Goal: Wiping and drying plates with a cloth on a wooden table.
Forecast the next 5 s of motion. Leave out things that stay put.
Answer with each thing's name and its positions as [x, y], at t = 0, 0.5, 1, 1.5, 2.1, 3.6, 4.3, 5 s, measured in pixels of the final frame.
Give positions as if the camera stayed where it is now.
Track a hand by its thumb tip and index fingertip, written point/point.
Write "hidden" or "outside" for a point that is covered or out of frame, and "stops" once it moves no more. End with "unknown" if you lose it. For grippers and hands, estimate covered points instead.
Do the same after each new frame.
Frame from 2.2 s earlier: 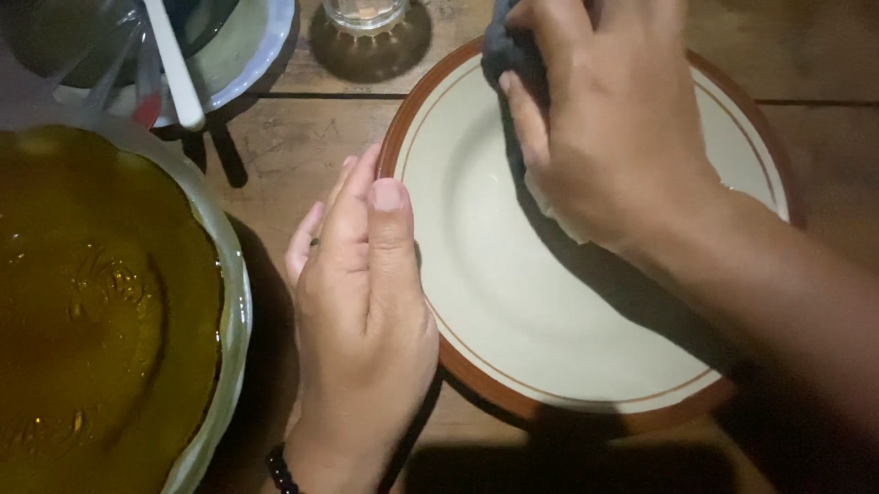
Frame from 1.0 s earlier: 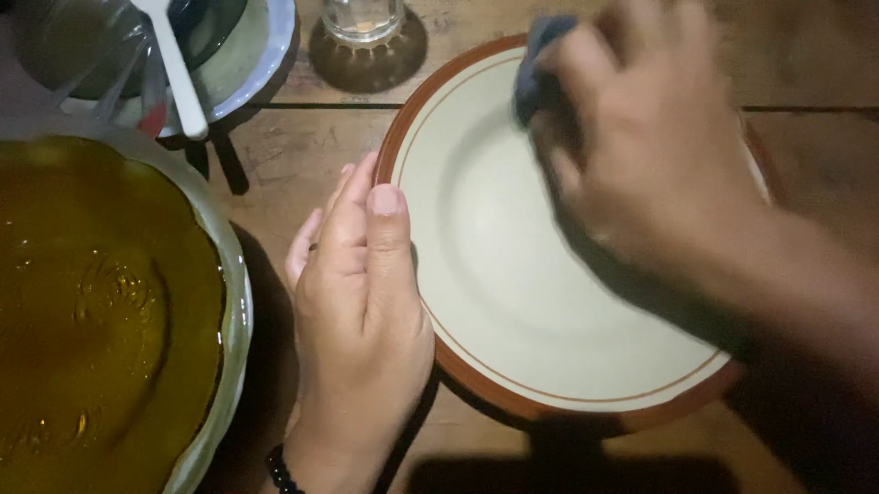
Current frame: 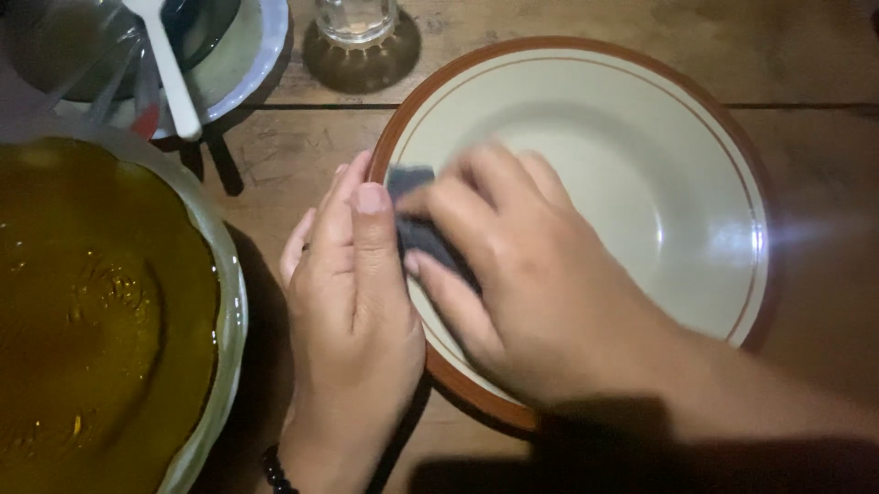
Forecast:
cream plate with brown rim: [574, 239] [557, 245] [572, 237] [556, 248] [565, 247] [783, 3] stops
grey and white cloth: [426, 226] [389, 168] [653, 209] [392, 152] [403, 207] [736, 57] [519, 233] [420, 302]
amber glass plate: [45, 332] [45, 332] [45, 332] [45, 332] [45, 332] [45, 332] [45, 332] [66, 345]
left hand: [375, 196]/[380, 152] [378, 197]/[386, 158] [379, 194]/[388, 152] [350, 206]/[380, 167] [341, 209]/[382, 157] [387, 206]/[418, 179] [458, 328]/[476, 242] outside
right hand: [423, 278]/[417, 221] [399, 223]/[387, 135] [661, 262]/[678, 183] [385, 196]/[386, 127] [395, 256]/[391, 188] [714, 131]/[722, 57] [489, 255]/[501, 191] [244, 327]/[277, 237]

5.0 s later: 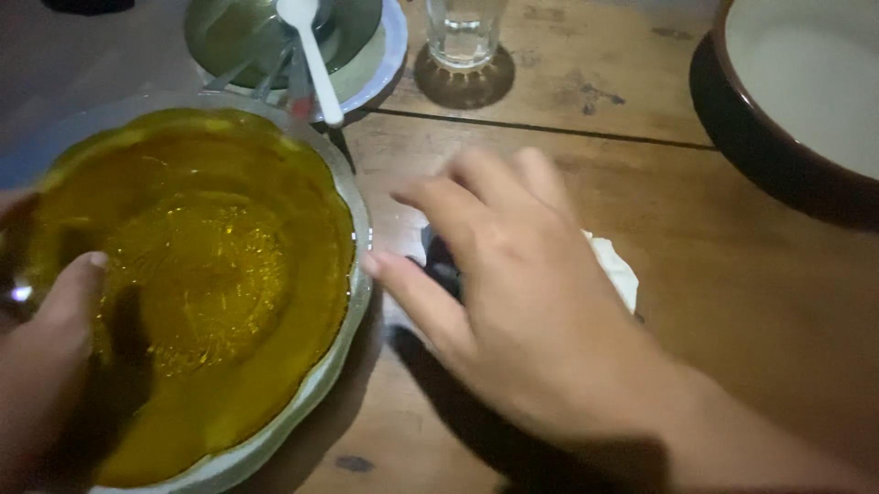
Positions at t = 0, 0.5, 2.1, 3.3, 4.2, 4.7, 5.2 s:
grey and white cloth: [536, 272] [536, 272] [596, 237] [565, 272] [554, 304] [569, 253] [601, 188]
amber glass plate: [190, 285] [186, 290] [279, 221] [629, 296] [642, 281] [641, 289] [638, 293]
left hand: [118, 246]/[59, 181] [69, 243]/[41, 240] [260, 42]/[242, 41] [517, 214]/[502, 157] [521, 221]/[510, 148] [518, 226]/[507, 156] [519, 228]/[513, 164]
right hand: [380, 277]/[410, 210] [293, 245]/[327, 175] [571, 277]/[584, 209] [558, 309]/[546, 244] [538, 350]/[541, 291] [556, 296]/[583, 239] [594, 232]/[614, 188]

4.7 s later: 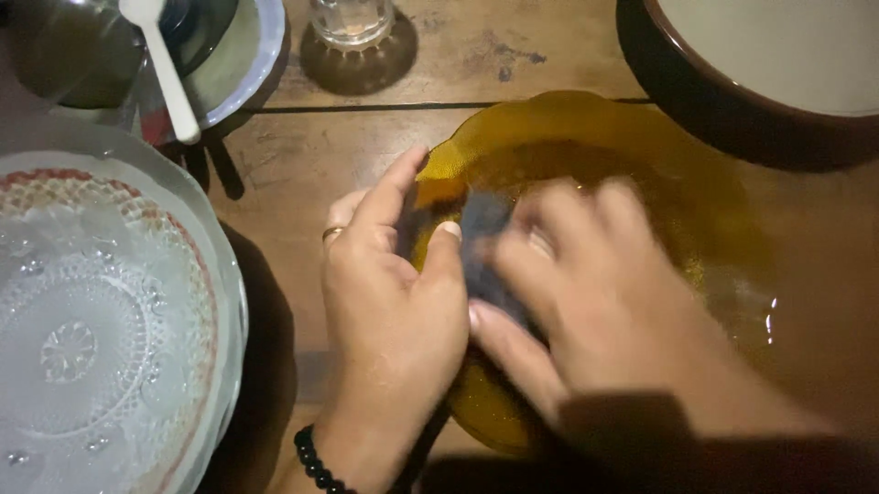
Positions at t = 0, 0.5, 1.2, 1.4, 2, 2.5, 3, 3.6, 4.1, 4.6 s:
grey and white cloth: [492, 261] [519, 180] [488, 219] [535, 335] [485, 293] [490, 162] [440, 172] [530, 95] [506, 119] [471, 172]
left hand: [443, 228]/[418, 150] [445, 231]/[426, 159] [442, 229]/[423, 157] [444, 228]/[425, 156] [442, 227]/[424, 156] [440, 225]/[418, 147] [441, 223]/[422, 150] [440, 224]/[415, 145] [476, 225]/[435, 125] [471, 225]/[434, 127]
right hand: [495, 301]/[515, 234] [527, 223]/[541, 172] [507, 268]/[513, 219] [537, 378]/[544, 345] [492, 333]/[500, 289] [496, 201]/[505, 154] [462, 228]/[445, 161] [512, 154]/[502, 85] [505, 158]/[513, 101] [477, 193]/[497, 152]

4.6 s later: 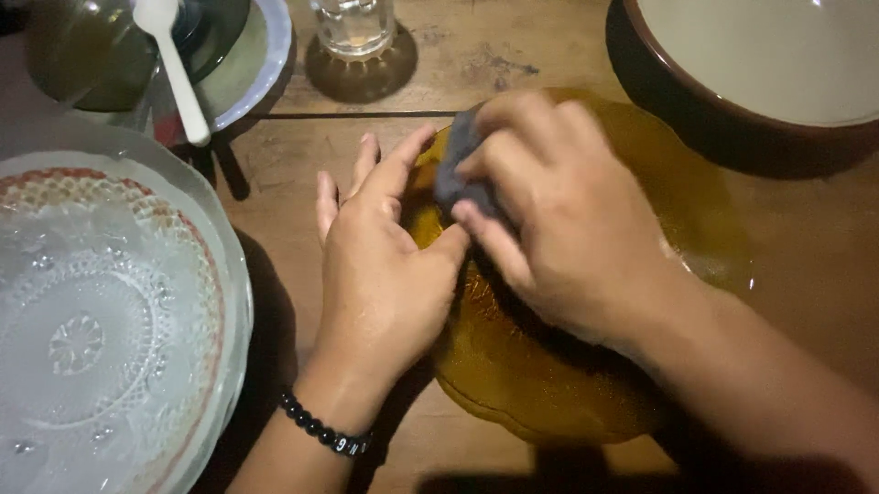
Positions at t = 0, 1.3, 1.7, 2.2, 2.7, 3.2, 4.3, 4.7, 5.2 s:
grey and white cloth: [470, 176] [459, 181] [464, 181] [479, 160] [508, 131] [548, 106] [577, 200] [611, 239] [553, 359]
right hand: [475, 195]/[495, 157] [468, 193]/[472, 142] [471, 194]/[479, 144] [470, 201]/[478, 152] [490, 175]/[501, 130] [527, 132]/[542, 88] [601, 239]/[593, 174] [631, 292]/[598, 236] [570, 377]/[570, 325]

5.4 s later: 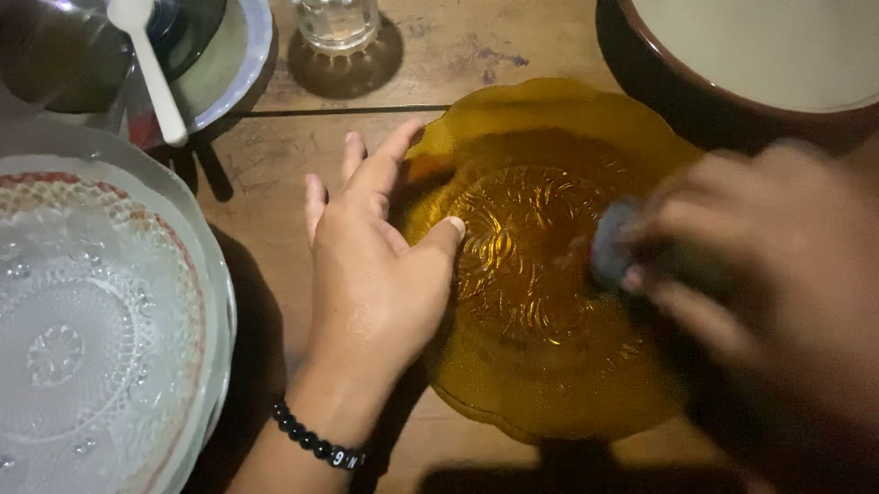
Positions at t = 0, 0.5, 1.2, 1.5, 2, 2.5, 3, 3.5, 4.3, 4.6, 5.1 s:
grey and white cloth: [632, 250] [618, 334] [670, 204] [570, 368] [621, 281] [609, 130] [504, 88] [463, 128] [504, 79] [467, 124] [517, 114]
amber glass plate: [558, 258] [559, 256] [555, 262] [557, 261] [555, 260] [556, 262] [556, 260] [558, 259] [564, 254] [569, 273] [571, 286]
left hand: [454, 225]/[419, 130] [456, 223]/[420, 126] [454, 228]/[419, 129] [456, 225]/[418, 126] [454, 225]/[419, 127] [453, 228]/[416, 130] [453, 226]/[415, 129] [455, 224]/[415, 122] [460, 231]/[414, 141] [461, 245]/[412, 171] [464, 243]/[423, 147]
right hand: [625, 312]/[626, 263] [631, 378]/[619, 327] [666, 274]/[659, 221] [620, 367]/[604, 307] [619, 310]/[619, 263] [621, 178]/[603, 109] [492, 129]/[500, 73] [478, 148]/[469, 60] [491, 111]/[492, 49] [453, 131]/[457, 83] [497, 155]/[492, 85]

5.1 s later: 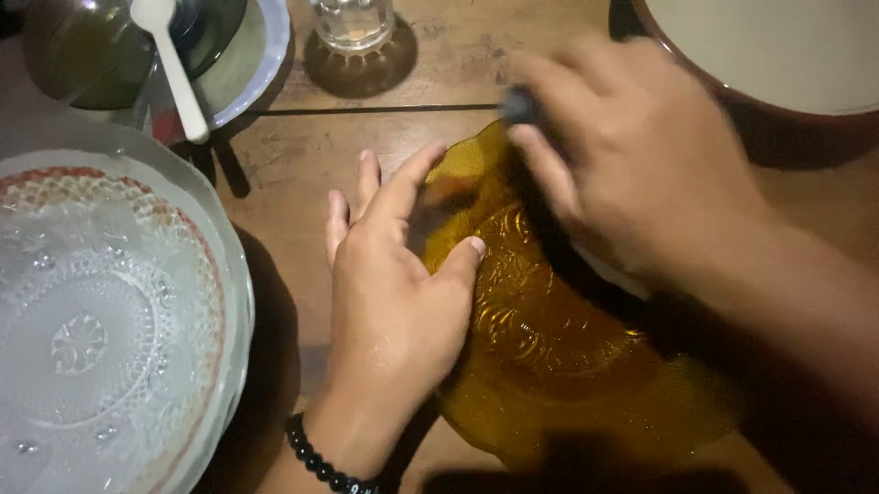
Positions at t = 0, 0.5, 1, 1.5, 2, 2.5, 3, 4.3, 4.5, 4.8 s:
grey and white cloth: [529, 117] [653, 321] [563, 261] [621, 216] [685, 279] [622, 196] [663, 268] [541, 207] [520, 212] [565, 202]
amber glass plate: [580, 285] [583, 286] [585, 279] [581, 275] [569, 270] [577, 274] [568, 272] [582, 276] [584, 294] [574, 281]
left hand: [474, 242]/[436, 148] [473, 242]/[441, 146] [468, 240]/[430, 142] [469, 242]/[433, 141] [464, 234]/[427, 140] [467, 237]/[432, 137] [464, 233]/[426, 138] [466, 260]/[407, 176] [476, 238]/[412, 145] [467, 232]/[403, 131]
right hand: [508, 157]/[504, 87] [565, 273]/[559, 175] [511, 272]/[496, 177] [578, 215]/[527, 119] [679, 228]/[708, 133] [603, 156]/[597, 61] [613, 302]/[640, 196] [483, 154]/[463, 92] [458, 207]/[421, 137] [528, 170]/[517, 85]

